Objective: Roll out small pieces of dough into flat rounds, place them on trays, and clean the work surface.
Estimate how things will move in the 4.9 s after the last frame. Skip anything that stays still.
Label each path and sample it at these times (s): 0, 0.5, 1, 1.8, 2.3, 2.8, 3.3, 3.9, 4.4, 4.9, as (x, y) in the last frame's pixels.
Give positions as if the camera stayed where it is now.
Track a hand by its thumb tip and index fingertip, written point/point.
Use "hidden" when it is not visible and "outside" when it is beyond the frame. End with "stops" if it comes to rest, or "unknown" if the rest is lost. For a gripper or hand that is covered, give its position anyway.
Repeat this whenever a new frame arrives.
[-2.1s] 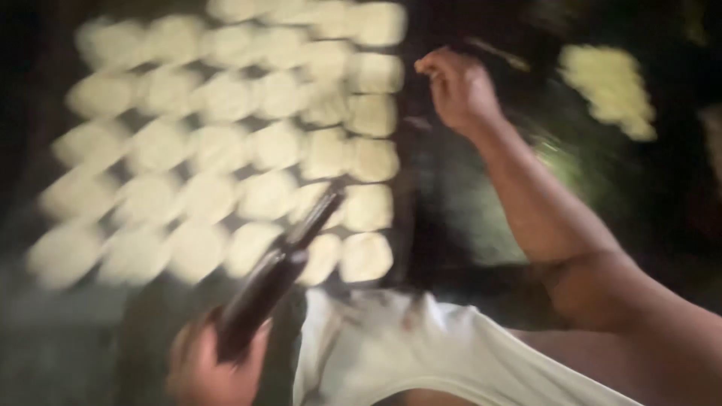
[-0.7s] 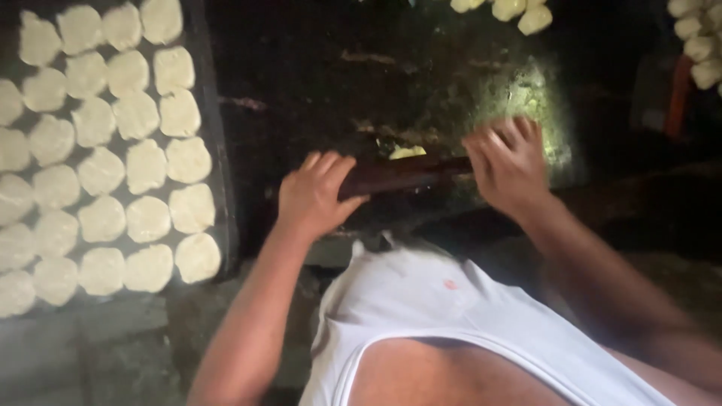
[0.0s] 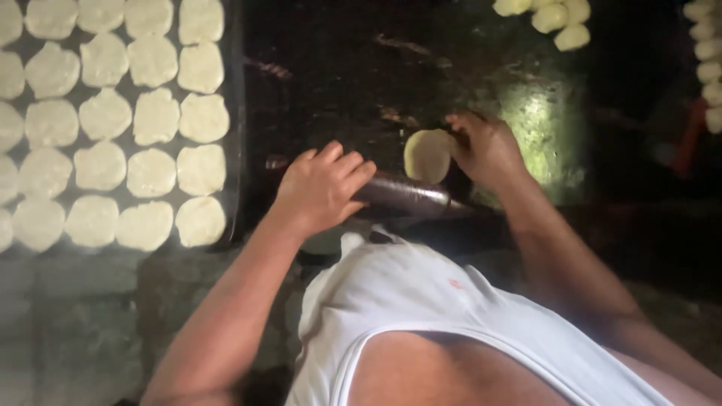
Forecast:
dark wooden rolling pin: (381, 191) (286, 224) (235, 242) (261, 168) (313, 114) (338, 141) (383, 136) (343, 220) (208, 249) (163, 281)
small dough piece: (428, 156) (415, 131) (212, 62) outside stops
small dough piece: hidden hidden hidden (574, 13) (507, 66) (401, 167) (391, 166) (415, 166) (234, 140) (111, 17)
left hand: (360, 209)/(368, 165) (270, 261)/(235, 226) (233, 272)/(195, 250) (252, 192)/(224, 162) (302, 144)/(276, 108) (328, 171)/(309, 139) (350, 143)/(335, 112) (312, 236)/(330, 191) (198, 286)/(155, 260) (165, 316)/(124, 299)
right hand: (450, 143)/(452, 123) (419, 117)/(419, 101) unknown

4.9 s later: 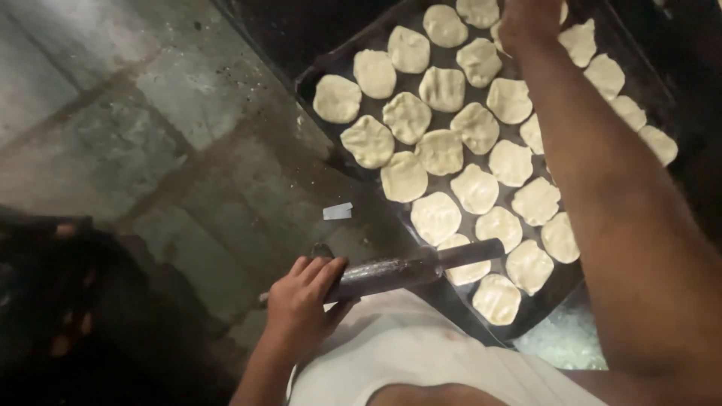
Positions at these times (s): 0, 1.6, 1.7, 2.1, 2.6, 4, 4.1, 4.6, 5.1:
baking tray of dough rounds: (491, 141) (443, 91) (431, 92) (401, 139) (291, 269) outside outside outside outside
small dough piece: (502, 36) (584, 72) stops
left hand: (353, 298)/(344, 260) (379, 213)/(372, 222) (368, 208)/(359, 214) (336, 208)/(339, 194) outside/(198, 370) outside outside outside outside/(14, 379)

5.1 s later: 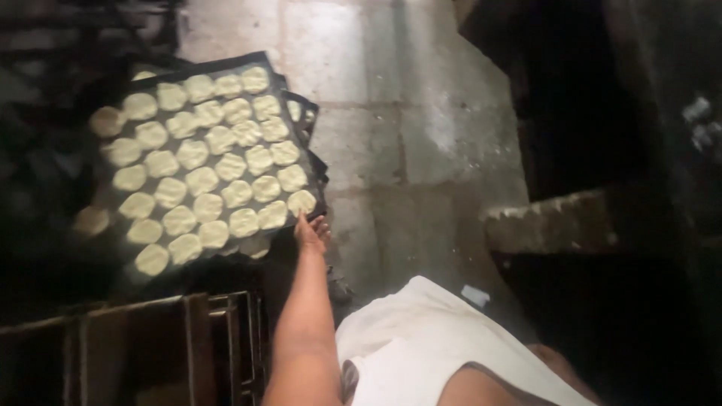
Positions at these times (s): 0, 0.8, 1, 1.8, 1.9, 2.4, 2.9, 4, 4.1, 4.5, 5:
baking tray of dough rounds: (205, 161) (333, 149) hidden hidden hidden hidden hidden hidden hidden hidden hidden
left hand: (301, 207)/(312, 212) (423, 293)/(416, 288) (512, 311)/(505, 300) outside outside outside outside outside outside outside outside
right hand: (528, 347)/(523, 349) outside outside outside outside outside outside outside outside outside unknown

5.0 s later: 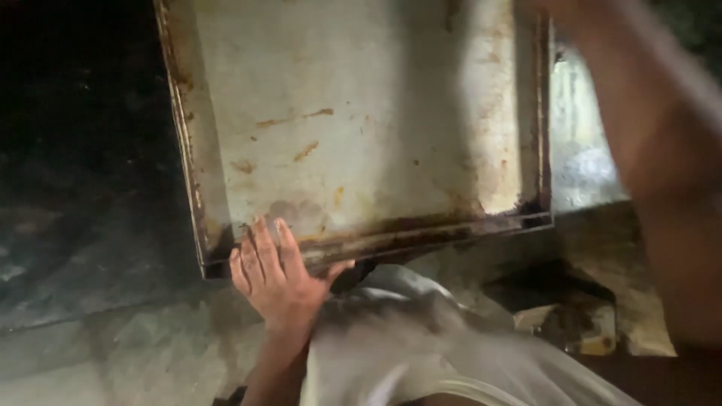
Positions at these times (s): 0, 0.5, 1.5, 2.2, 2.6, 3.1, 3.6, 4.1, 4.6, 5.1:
orange-handled dough scraper: (501, 125) (514, 137) (303, 125) (382, 27) outside outside (233, 161) (219, 135) (206, 113) outside
empty metal baking tray: (363, 107) (323, 160) (303, 129) (349, 103) (370, 75) (369, 60) (372, 83) (373, 69) (337, 99) (359, 90)
left hand: (353, 257)/(281, 220) (340, 267)/(284, 234) (318, 260)/(271, 232) (311, 258)/(283, 229) (329, 268)/(292, 235) (331, 267)/(295, 227) (331, 261)/(298, 229) (334, 269)/(300, 235) (330, 266)/(282, 232) (336, 255)/(282, 222)

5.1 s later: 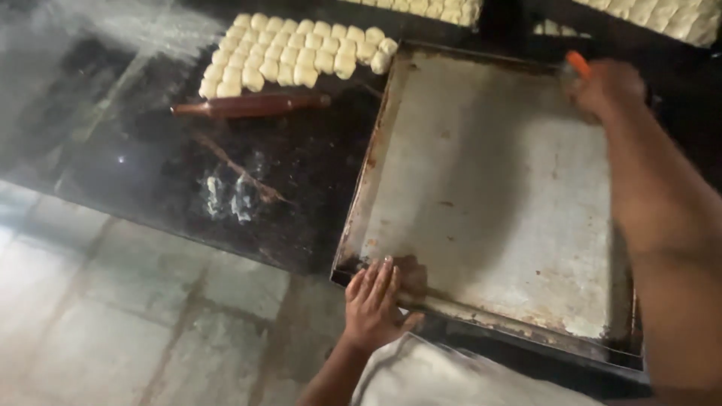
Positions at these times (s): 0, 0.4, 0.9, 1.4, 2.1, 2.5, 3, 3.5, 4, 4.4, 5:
orange-handled dough scraper: (576, 74) (437, 45) (392, 121) (497, 168) (372, 151) (423, 196) (430, 81) (593, 96) (574, 215) (622, 248) (430, 207)
empty metal baking tray: (496, 194) (506, 197) (491, 194) (471, 226) (463, 189) (495, 183) (496, 183) (507, 197) (484, 179) (468, 199) (469, 190)
left hand: (422, 311)/(396, 266) (423, 316)/(399, 271) (424, 318)/(398, 271) (391, 295)/(347, 258) (380, 273)/(330, 240) (390, 262)/(344, 227) (379, 264)/(344, 227) (381, 263)/(354, 229) (394, 264)/(363, 232) (397, 265)/(368, 229) (386, 262)/(364, 225)
right hand: (571, 91)/(588, 89) (449, 63)/(460, 59) (399, 134)/(409, 132) (481, 178)/(472, 151) (370, 159)/(366, 141) (427, 186)/(413, 189) (446, 82)/(434, 78) (600, 102)/(595, 92) (587, 220)/(584, 220) (614, 259)/(636, 262) (435, 208)/(439, 184)

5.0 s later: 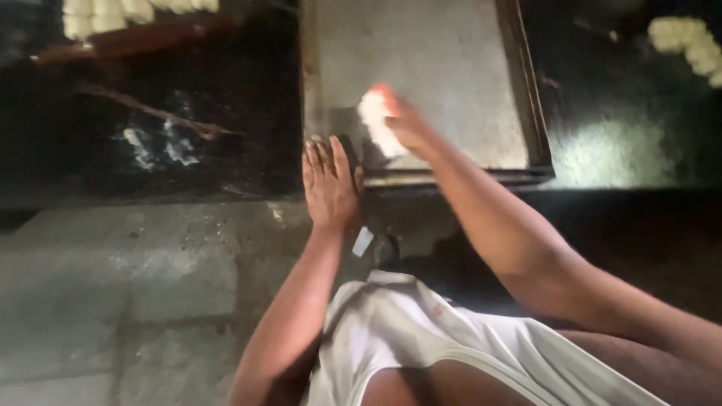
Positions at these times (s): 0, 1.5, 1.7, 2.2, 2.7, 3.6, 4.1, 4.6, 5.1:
orange-handled dough scraper: (382, 118) (535, 90) (404, 92) (420, 108) (453, 149) (450, 161) (457, 184) (512, 132) (416, 158)
empty metal baking tray: (420, 79) (422, 74) (425, 72) (426, 85) (424, 77) (422, 95) (419, 93) (415, 84) (410, 98)
left hand: (360, 169)/(331, 138) (369, 171)/(339, 143) (370, 174)/(339, 145) (387, 162)/(354, 132) (386, 160)/(371, 140) (373, 153)/(349, 129) stops
right hand: (388, 118)/(385, 95) (511, 84)/(513, 66) (402, 86)/(396, 68) (418, 103)/(417, 93) (464, 157)/(461, 141) (463, 174)/(451, 155) (472, 184)/(458, 175) (521, 132)/(528, 113) (438, 163)/(426, 147)

